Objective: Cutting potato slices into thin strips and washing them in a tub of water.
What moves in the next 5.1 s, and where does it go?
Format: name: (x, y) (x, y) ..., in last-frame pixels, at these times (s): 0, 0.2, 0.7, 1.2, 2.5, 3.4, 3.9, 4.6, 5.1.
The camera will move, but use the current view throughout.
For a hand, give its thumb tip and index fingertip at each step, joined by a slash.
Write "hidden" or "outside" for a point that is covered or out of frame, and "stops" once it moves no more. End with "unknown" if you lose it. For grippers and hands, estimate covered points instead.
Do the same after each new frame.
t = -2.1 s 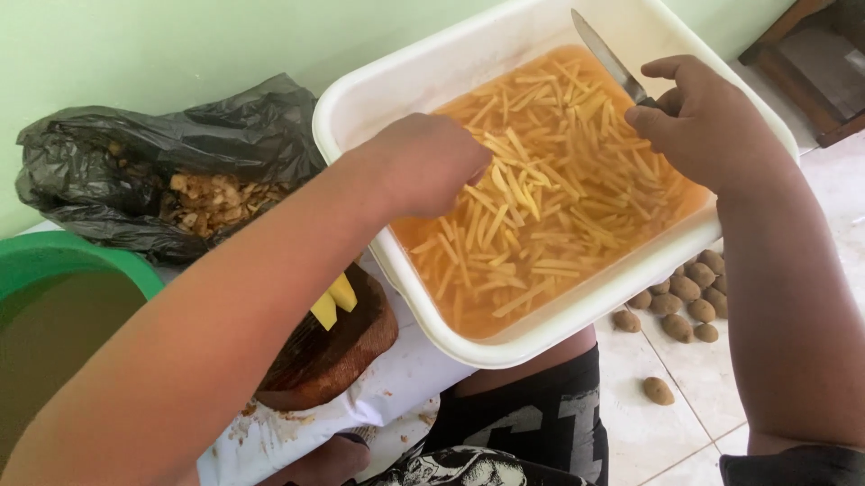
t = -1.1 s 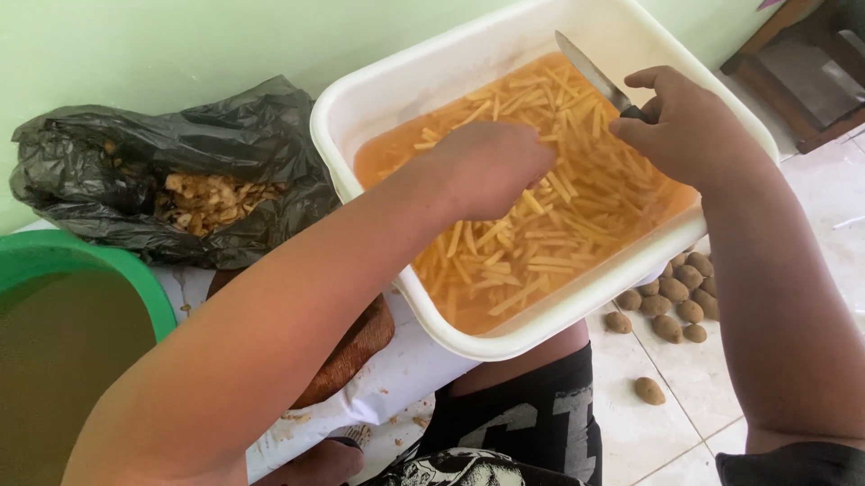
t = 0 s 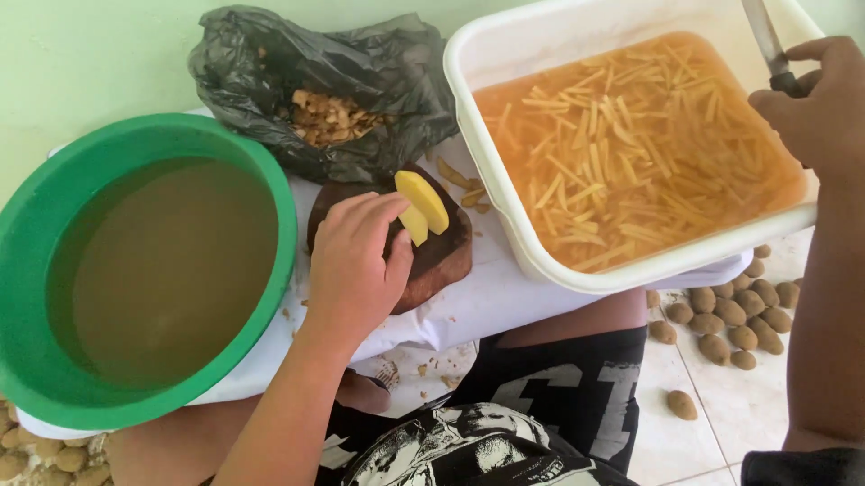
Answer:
black-handled knife: (770, 49) (755, 53) (753, 56) (794, 14) (395, 242) (401, 243) (395, 244) (394, 243) (402, 242)
yellow potato slice: (414, 224) (403, 226) (379, 230) (369, 247) (377, 238) (379, 240) (377, 241) stops
left hand: (408, 244)/(405, 201) (432, 265)/(396, 196) (380, 251)/(373, 218) (372, 273)/(371, 238) (384, 258)/(372, 238) (387, 256)/(373, 239) (387, 254)/(371, 241) stops
right hand: (758, 101)/(794, 60) (752, 103)/(792, 61) (750, 105)/(788, 69) (809, 56)/(799, 34) (447, 308)/(424, 259) (451, 305)/(430, 262) (449, 301)/(422, 261) (447, 300)/(418, 260) (453, 299)/(426, 259)

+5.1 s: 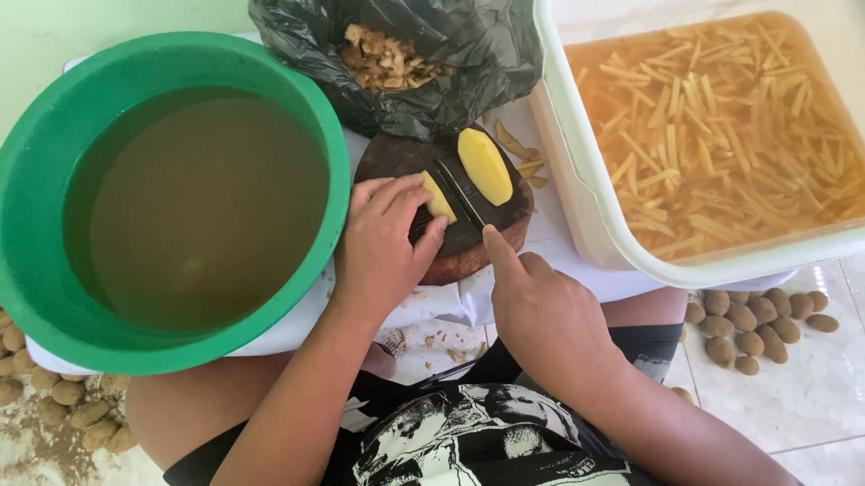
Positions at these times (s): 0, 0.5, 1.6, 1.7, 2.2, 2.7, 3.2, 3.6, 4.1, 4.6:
right hand: (512, 274)/(491, 228) (499, 291)/(489, 231) (501, 296)/(485, 231) (501, 297)/(484, 232) (508, 300)/(496, 237) (494, 283)/(486, 222) (500, 281)/(491, 223) (499, 271)/(488, 222) (498, 295)/(485, 233) (500, 284)/(489, 231)

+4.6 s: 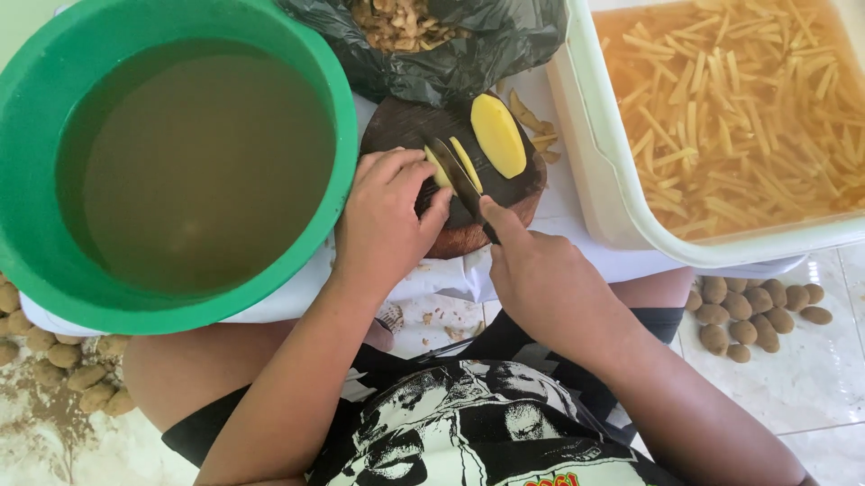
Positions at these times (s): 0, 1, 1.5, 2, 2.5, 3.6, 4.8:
black-handled knife: (465, 190) (496, 193) (489, 201) (480, 191) (480, 186) (504, 187) (497, 198)
left hand: (440, 196)/(435, 168) (443, 199)/(438, 161) (448, 200)/(435, 157) (422, 192)/(427, 157) (409, 210)/(418, 157) (429, 175)/(435, 148) (434, 186)/(441, 171)
right hand: (503, 259)/(494, 204) (540, 264)/(529, 208) (533, 266)/(519, 209) (529, 256)/(514, 205) (522, 256)/(510, 205) (543, 252)/(537, 198) (538, 255)/(527, 206)

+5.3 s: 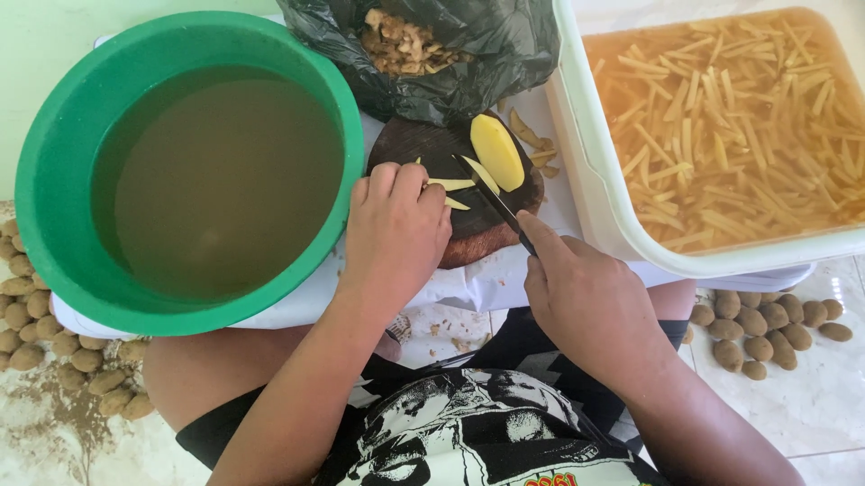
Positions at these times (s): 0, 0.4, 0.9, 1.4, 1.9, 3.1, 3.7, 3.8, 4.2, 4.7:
black-handled knife: (497, 204) (493, 210) (470, 189) (458, 186) (460, 188) (460, 206) (456, 207) (457, 206) (460, 207) (490, 193)
left hand: (445, 207)/(437, 192) (438, 206)/(435, 179) (440, 207)/(438, 169) (441, 209)/(439, 169) (441, 208)/(438, 171) (441, 221)/(443, 203) (441, 222)/(443, 203) (442, 221)/(443, 204) (442, 223)/(442, 203) (443, 228)/(436, 189)
right hand: (539, 263)/(528, 217) (537, 269)/(523, 222) (509, 270)/(501, 211) (504, 268)/(492, 211) (504, 270)/(490, 208) (500, 286)/(491, 223) (501, 287)/(489, 227) (501, 288)/(489, 227) (499, 280)/(494, 224) (528, 259)/(518, 209)

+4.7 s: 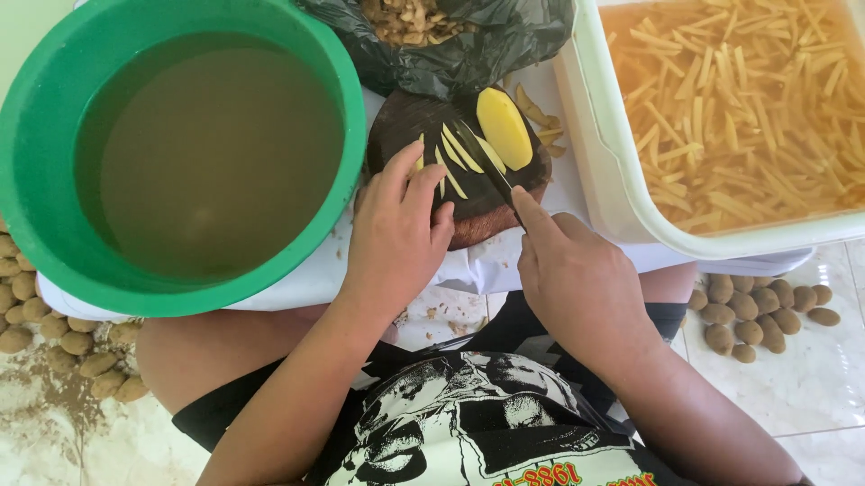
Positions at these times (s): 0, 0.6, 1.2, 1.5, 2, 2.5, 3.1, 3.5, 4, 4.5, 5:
black-handled knife: (493, 175) (484, 185) (524, 185) (532, 185) (517, 184) (492, 180) (488, 173) (501, 181) (487, 198) (484, 209) (495, 191)
yellow potato slice: (450, 165) (444, 177) (485, 163) (492, 170) (469, 164) (467, 161) (463, 160) (438, 161) (434, 161) (445, 171) (444, 167)
left hand: (444, 212)/(439, 171) (443, 201)/(446, 162) (470, 169)/(470, 151) (469, 167)/(479, 156) (461, 176)/(460, 163) (464, 179)/(464, 163) (461, 178)/(459, 165) (455, 208)/(451, 167) (456, 213)/(448, 181) (453, 208)/(446, 135) (434, 190)/(424, 173)
right hand: (531, 244)/(522, 193) (523, 248)/(512, 199) (571, 262)/(561, 206) (572, 261)/(566, 203) (557, 257)/(550, 201) (532, 249)/(522, 197) (517, 248)/(521, 196) (540, 245)/(531, 194) (529, 259)/(519, 210) (538, 267)/(508, 224) (532, 237)/(530, 198)

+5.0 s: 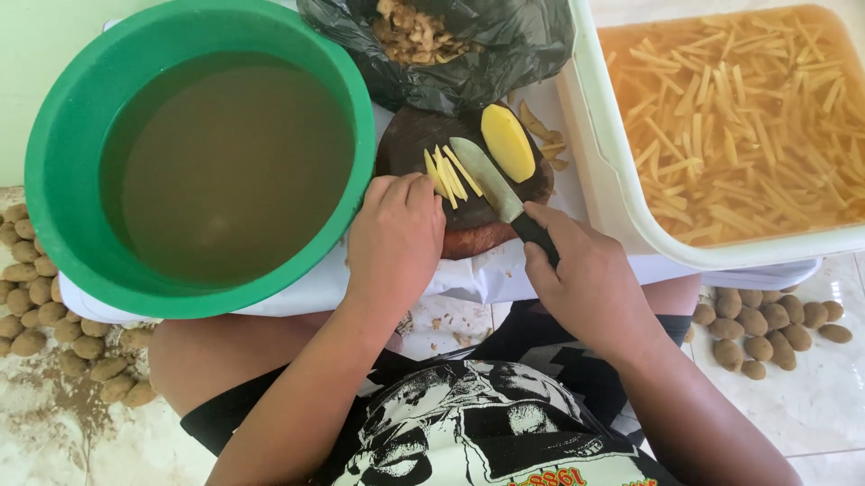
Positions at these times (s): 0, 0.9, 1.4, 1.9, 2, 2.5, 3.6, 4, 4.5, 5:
black-handled knife: (500, 197) (487, 215) (496, 215) (764, 150) (769, 144) (788, 126) (823, 64) (832, 91) (810, 91) (830, 91)
yellow potato slice: (450, 174) (447, 177) (453, 172) (696, 63) hidden hidden hidden hidden hidden hidden
oval yellow potato slice: (507, 142) (507, 142) (507, 142) (507, 142) (507, 142) (507, 142) (507, 142) (514, 148) (524, 156) (504, 168)
small bunch of potato strips: hidden hidden (435, 187) (445, 182) (447, 181) (458, 177) (451, 190) (662, 131) hidden hidden
left hand: (441, 196)/(431, 179) (448, 195)/(432, 175) (449, 199)/(433, 165) (445, 201)/(441, 161) (442, 199)/(443, 161) (440, 184)/(451, 157) (421, 193)/(431, 186) (617, 129)/(630, 115) (490, 146)/(522, 131) (482, 166)/(497, 143)
right hand: (535, 243)/(534, 205) (522, 254)/(511, 221) (534, 257)/(520, 222) (810, 212)/(806, 167) (827, 201)/(831, 164) (828, 183)/(848, 153) (850, 138)/(824, 139) outside (852, 150)/outside (862, 154)/outside

